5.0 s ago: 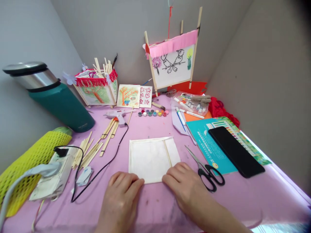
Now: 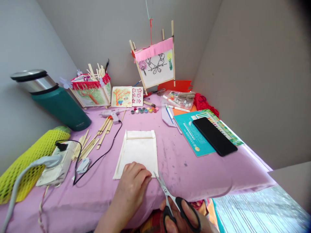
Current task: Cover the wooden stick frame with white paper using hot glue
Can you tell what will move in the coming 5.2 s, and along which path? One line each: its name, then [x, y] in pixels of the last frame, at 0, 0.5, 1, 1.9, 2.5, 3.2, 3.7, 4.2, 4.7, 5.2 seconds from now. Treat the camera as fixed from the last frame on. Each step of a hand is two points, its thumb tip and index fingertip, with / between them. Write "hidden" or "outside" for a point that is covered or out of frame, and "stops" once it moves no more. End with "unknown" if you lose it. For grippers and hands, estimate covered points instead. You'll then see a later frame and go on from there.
white paper-covered stick frame: [138, 154] [138, 154] [137, 154] [139, 154] [139, 154] [145, 160] [145, 160] [143, 159] [143, 155] [144, 158]
black-handled scissors: [173, 201] [172, 203] [171, 205] [180, 167] [183, 150] stops
left hand: [148, 176]/[152, 176] [147, 176]/[152, 178] [145, 177]/[150, 175] [127, 163]/[131, 156] [119, 137]/[125, 136] [121, 168]/[125, 158] [122, 168]/[126, 159] [107, 173]/[113, 163] [115, 176]/[121, 173] [120, 166]/[125, 156]

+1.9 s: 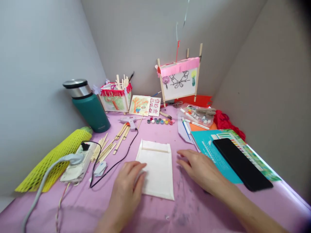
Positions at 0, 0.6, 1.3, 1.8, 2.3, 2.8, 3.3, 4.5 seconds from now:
white paper-covered stick frame: [155, 168] [156, 169] [160, 175] [160, 175] [158, 174] [159, 170] [160, 174] [154, 168]
black-handled scissors: [198, 192] [202, 172] [202, 172] [202, 172] [202, 172] [202, 172] [202, 172] [200, 175]
left hand: [143, 176]/[147, 169] [139, 147]/[143, 146] [136, 179]/[140, 170] [136, 179]/[141, 171] [123, 183]/[129, 173] [129, 187]/[135, 185] [135, 177]/[140, 167] [160, 174]/[156, 155]
right hand: [181, 159]/[177, 153] [177, 174]/[173, 175] [156, 168]/[151, 160] [141, 165]/[144, 152] [150, 168]/[146, 164] [145, 187]/[136, 185] [177, 180]/[172, 169] [206, 184]/[206, 178]

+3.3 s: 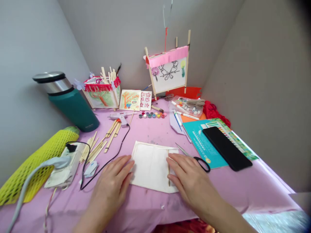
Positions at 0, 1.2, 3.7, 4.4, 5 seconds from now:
white paper-covered stick frame: [154, 166] [147, 162] [144, 167] stops
black-handled scissors: [194, 159] [192, 163] [182, 217] [178, 206] [179, 205]
left hand: [129, 173]/[134, 163] [154, 167]/[149, 149] [165, 186]/[169, 188] stops
right hand: [170, 170]/[165, 160] [197, 170]/[197, 165] outside [168, 208]/[177, 220] [168, 206]/[177, 219]

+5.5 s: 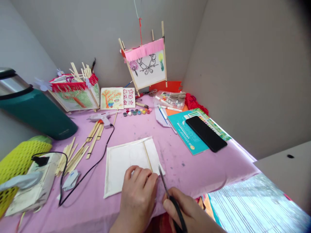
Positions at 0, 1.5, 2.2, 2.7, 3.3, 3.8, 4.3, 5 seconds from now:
black-handled scissors: [170, 197] [165, 187] [164, 187] [165, 186] [163, 180] [161, 177] [161, 175] [159, 170]
right hand: [163, 202]/[170, 210] [155, 189]/[162, 199] [156, 193]/[164, 199] [158, 186]/[163, 201] [155, 181]/[163, 194] [155, 179]/[161, 188] [154, 178]/[161, 187] [152, 171]/[160, 180]

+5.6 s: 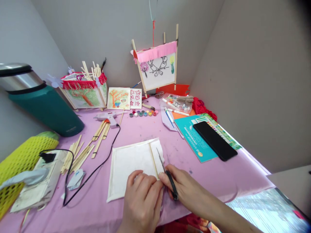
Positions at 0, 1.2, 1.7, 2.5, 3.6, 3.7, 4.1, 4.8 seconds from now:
black-handled scissors: [166, 173] [164, 166] [163, 166] [163, 163] [160, 154] [160, 154] [160, 154] [174, 139]
right hand: [159, 172]/[167, 183] [156, 163]/[160, 173] [156, 167]/[162, 174] [156, 162]/[163, 173] [152, 154]/[157, 163] [152, 154]/[157, 163] [152, 153]/[158, 162] [170, 148]/[172, 140]

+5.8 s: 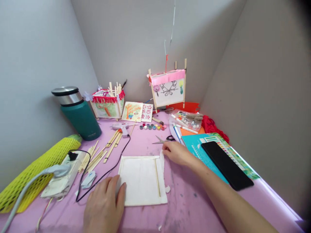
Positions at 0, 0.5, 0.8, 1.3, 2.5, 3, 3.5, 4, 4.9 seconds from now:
white paper-covered stick frame: [141, 179] [142, 179] [143, 183] [151, 176] [155, 166] stops
white paper strip: [162, 162] [168, 138] stops
left hand: [124, 185]/[120, 177] [118, 181]/[117, 171] [118, 170]/[121, 161] [148, 148]/[154, 146] [155, 141]/[159, 141] [144, 133]/[143, 135] [143, 134]/[141, 135] [145, 134]/[142, 135] [145, 136]/[143, 138]
right hand: [165, 148]/[164, 151] [157, 155]/[155, 154] [161, 163]/[160, 165] [174, 152]/[175, 155] unknown

